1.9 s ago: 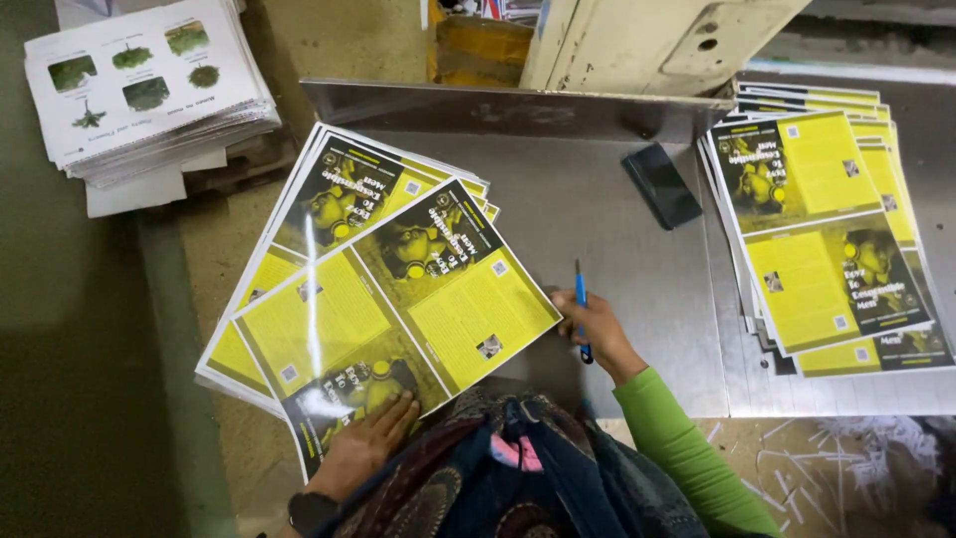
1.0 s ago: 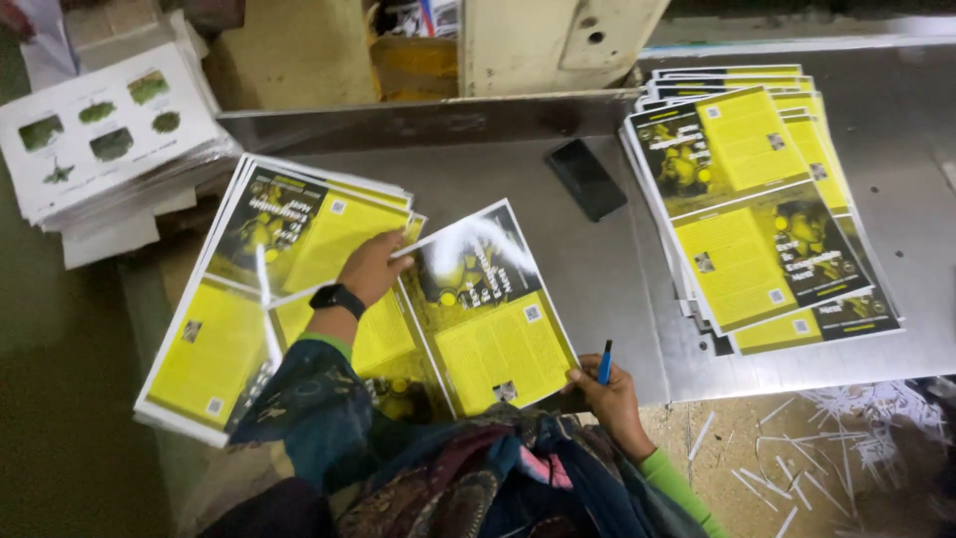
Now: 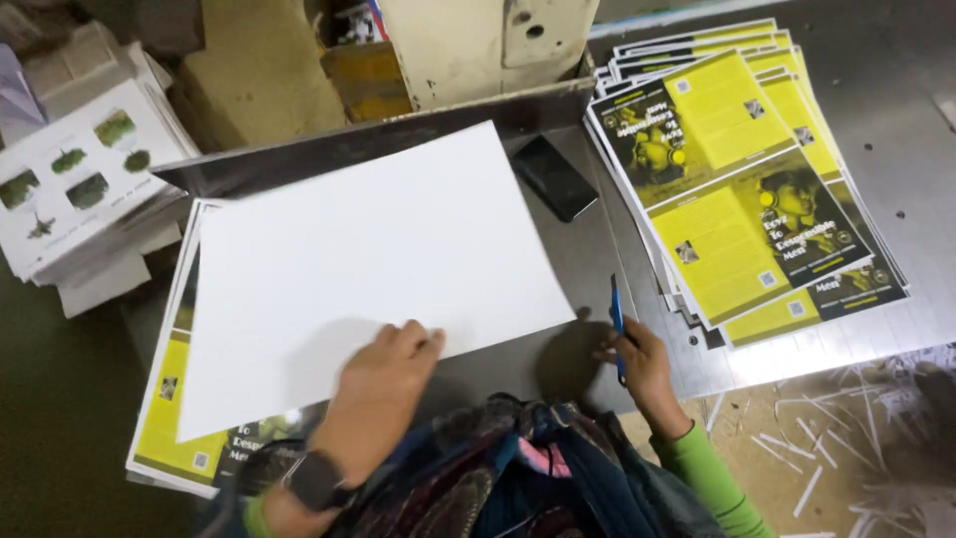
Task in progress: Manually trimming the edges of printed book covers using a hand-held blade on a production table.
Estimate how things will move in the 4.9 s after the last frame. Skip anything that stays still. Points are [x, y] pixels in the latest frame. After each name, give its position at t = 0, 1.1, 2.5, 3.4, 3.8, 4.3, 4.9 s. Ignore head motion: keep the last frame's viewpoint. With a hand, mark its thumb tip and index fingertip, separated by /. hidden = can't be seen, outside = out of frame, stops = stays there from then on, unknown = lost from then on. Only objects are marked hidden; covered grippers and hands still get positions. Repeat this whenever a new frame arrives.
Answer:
yellow and black book cover sheet with white back: [366, 269] [388, 301] [387, 303] [382, 307] [382, 304] stops
blue utility knife: [617, 326] [512, 237] [506, 236] [521, 270] [533, 292] [545, 321] [556, 348]
left hand: [389, 377]/[439, 338] [472, 271]/[487, 226] [472, 266]/[482, 217] [468, 275]/[482, 215] [481, 286]/[481, 212] stops
right hand: [613, 333]/[607, 320] [515, 251]/[511, 227] [510, 248]/[502, 230] [528, 287]/[521, 269] [539, 308]/[531, 292] [549, 335]/[543, 318] [561, 372]/[552, 351]

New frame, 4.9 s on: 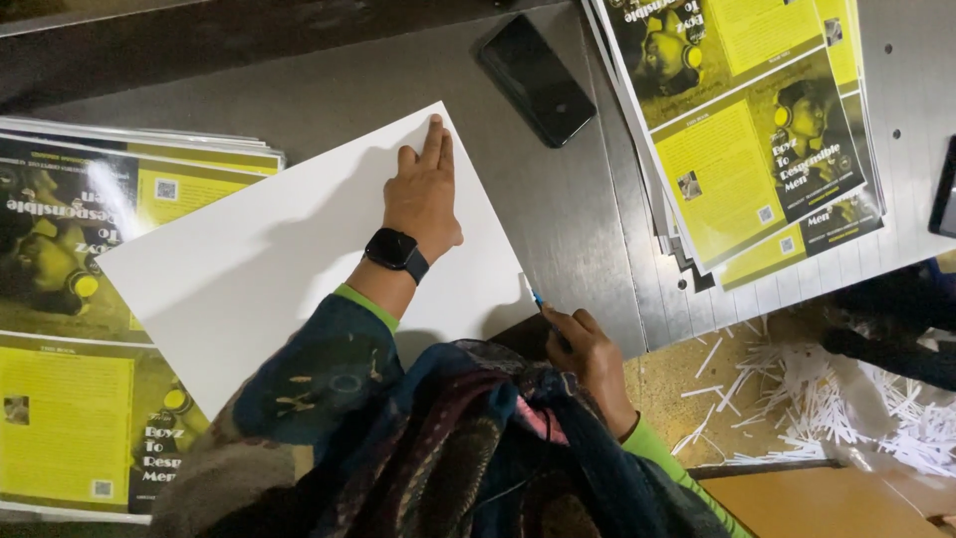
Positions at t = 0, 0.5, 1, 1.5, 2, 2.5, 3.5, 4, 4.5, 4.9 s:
yellow and black book cover sheet with white back: [321, 269] [321, 271] [322, 270] [337, 284] [348, 301] [369, 318] [400, 318] [423, 352] [367, 344] [415, 328]
blue utility knife: [544, 309] [547, 327] [553, 345] [591, 326] [564, 305] [559, 216] [650, 248] [698, 211] [669, 312] [664, 312]
left hand: [449, 242]/[443, 142] [446, 243]/[442, 143] [450, 240]/[439, 132] [386, 191]/[348, 125] [369, 182]/[360, 167] [396, 195]/[393, 180] [395, 197]/[389, 178] [450, 244]/[445, 227] [342, 215]/[331, 197] [386, 209]/[378, 192]
right hand: [549, 336]/[540, 315] [554, 363]/[548, 336] [560, 389]/[559, 356] [571, 343]/[577, 330] [533, 328]/[543, 315] [514, 242]/[526, 224] [591, 284]/[601, 237] [635, 208]/[642, 212] [667, 343]/[665, 346] [603, 338]/[614, 295]

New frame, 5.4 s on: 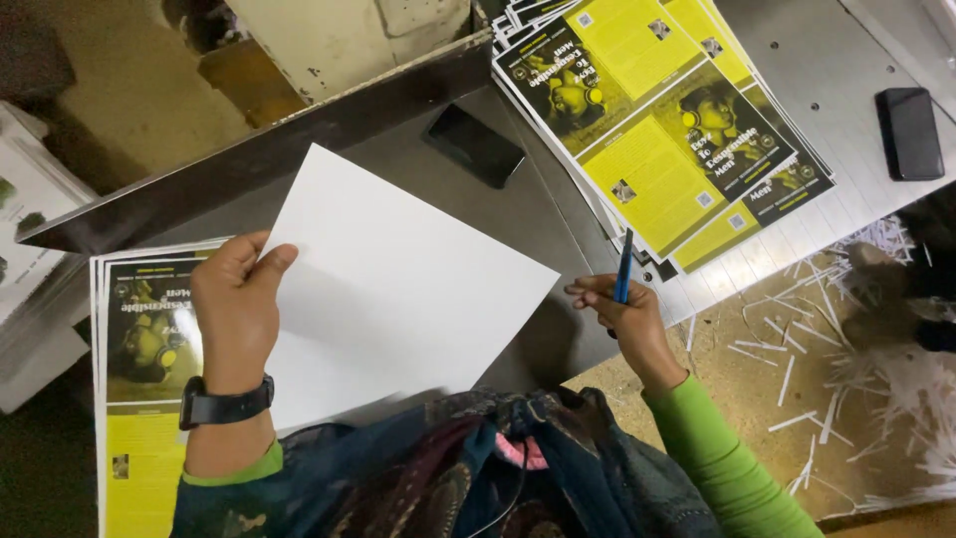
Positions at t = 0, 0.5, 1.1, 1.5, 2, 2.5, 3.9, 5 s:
yellow and black book cover sheet with white back: [366, 326] [370, 305] [297, 254] [378, 330] [381, 320] [366, 308] stops
blue utility knife: [623, 276] [570, 251] [481, 269] [504, 297] [509, 268] [408, 181] [418, 196] [434, 221]
left hand: [290, 250]/[281, 240] [276, 249]/[267, 236] [140, 262]/[139, 264] [340, 292]/[327, 261] [426, 277]/[399, 186] [385, 250]/[388, 182] [394, 255]/[408, 236] [381, 230]/[391, 180]
right hand: [582, 297]/[578, 279] [524, 260]/[542, 260] [455, 302]/[467, 286] [487, 314]/[486, 304] [514, 285]/[507, 262] [409, 194]/[406, 173] [426, 206]/[416, 193] [442, 235]/[431, 221]

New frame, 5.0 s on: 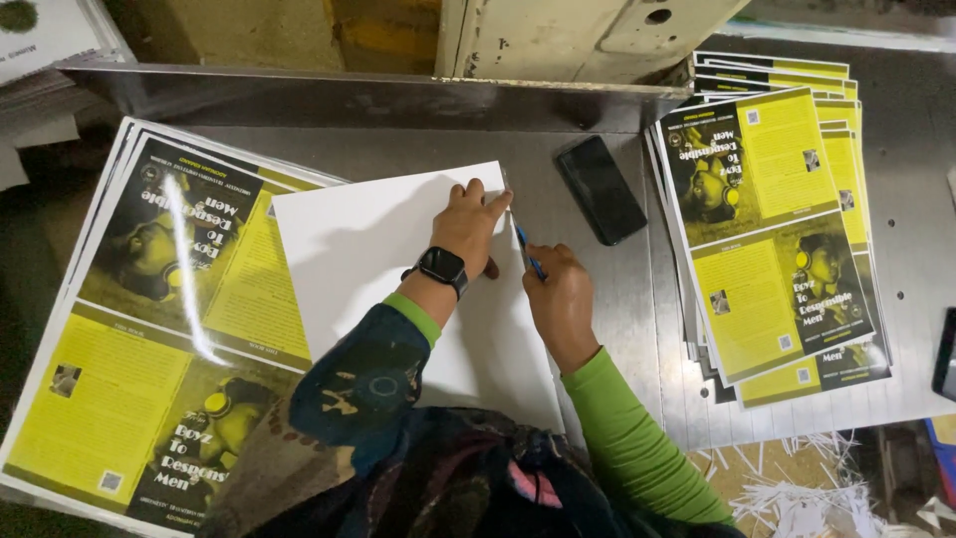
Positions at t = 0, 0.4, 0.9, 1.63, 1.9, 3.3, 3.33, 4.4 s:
blue utility knife: [529, 254] [533, 270] [543, 303] [557, 356] [560, 375] [574, 452] [576, 455] [630, 439]
left hand: [474, 241]/[509, 194] [484, 250]/[508, 197] [497, 277]/[509, 195] [498, 274]/[509, 195] [496, 271]/[507, 191] [489, 273]/[503, 192] [489, 273]/[503, 191] [449, 206]/[419, 158]
right hand: [531, 272]/[526, 253] [538, 286]/[533, 269] [548, 324]/[542, 306] [562, 377]/[554, 358] [566, 395]/[558, 371] [582, 497]/[579, 466] [582, 499]/[579, 468] [633, 467]/[627, 455]

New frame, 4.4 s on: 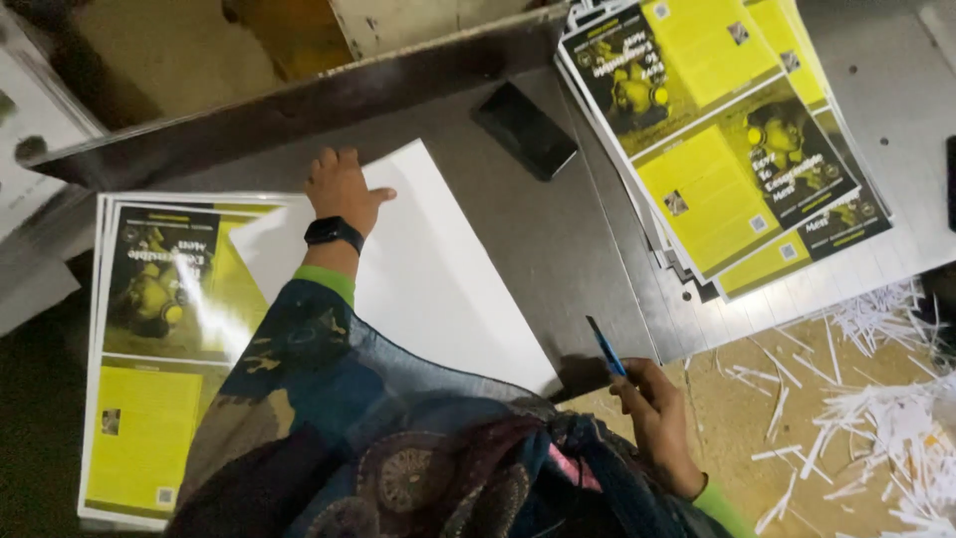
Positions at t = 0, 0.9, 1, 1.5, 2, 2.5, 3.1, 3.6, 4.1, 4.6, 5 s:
yellow and black book cover sheet with white back: [403, 299] [400, 309] [396, 301] [438, 315] [420, 321] [374, 295] [353, 237] [342, 253] [332, 234] [340, 252] [331, 234]
blue utility knife: [608, 353] [562, 173] [562, 208] [604, 167] [607, 219] [658, 325] [802, 406] [620, 262] [627, 189] [715, 247] [881, 349]
left hand: [393, 191]/[351, 156] [374, 147]/[370, 151] [349, 137]/[345, 142] [426, 174]/[421, 179] [381, 166]/[375, 170] [266, 142]/[262, 142] [132, 148]/[138, 157] [85, 216]/[101, 206] [64, 241]/[61, 263] [116, 259]/[97, 263] [130, 258]/[101, 273]
right hand: [616, 378]/[611, 369] [482, 184]/[495, 173] [492, 221]/[499, 208] [508, 167]/[525, 159] [526, 236]/[537, 234] [614, 353]/[617, 343] [803, 411]/[807, 390] [575, 268]/[587, 219] [573, 189]/[581, 195] [666, 237]/[660, 236] [808, 337]/[815, 327]

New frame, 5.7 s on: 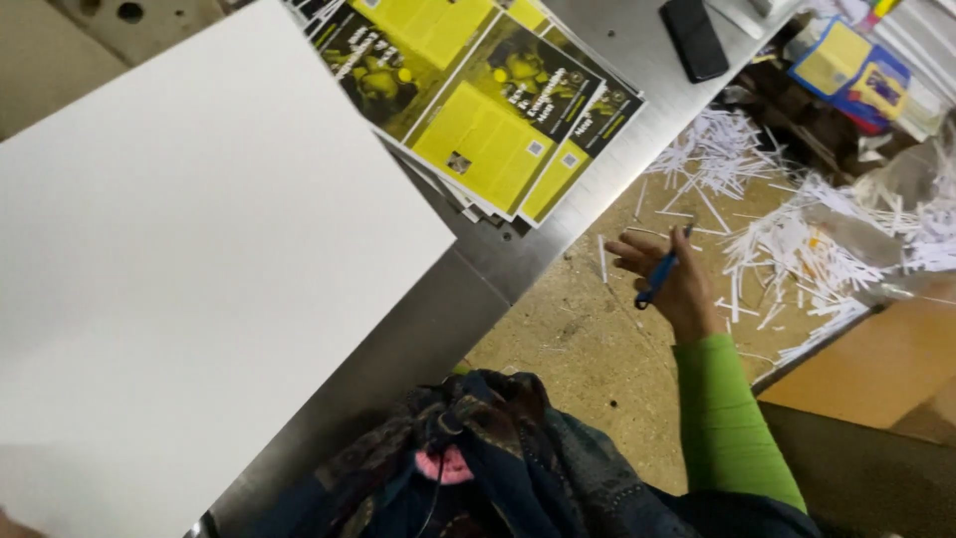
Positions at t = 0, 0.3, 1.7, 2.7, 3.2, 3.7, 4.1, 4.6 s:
yellow and black book cover sheet with white back: [145, 282] [149, 261] [191, 347] [216, 379] [205, 387] [202, 389] [202, 394] [208, 396]
blue utility knife: [660, 272] [656, 253] [313, 205] [246, 204] [234, 206] [241, 210] stops
right hand: [679, 229]/[628, 237] [625, 243]/[628, 241] [246, 260]/[255, 242] [282, 228]/[252, 191] [273, 232]/[233, 191] [279, 237]/[239, 195] [283, 240]/[244, 199] [290, 243]/[253, 203]

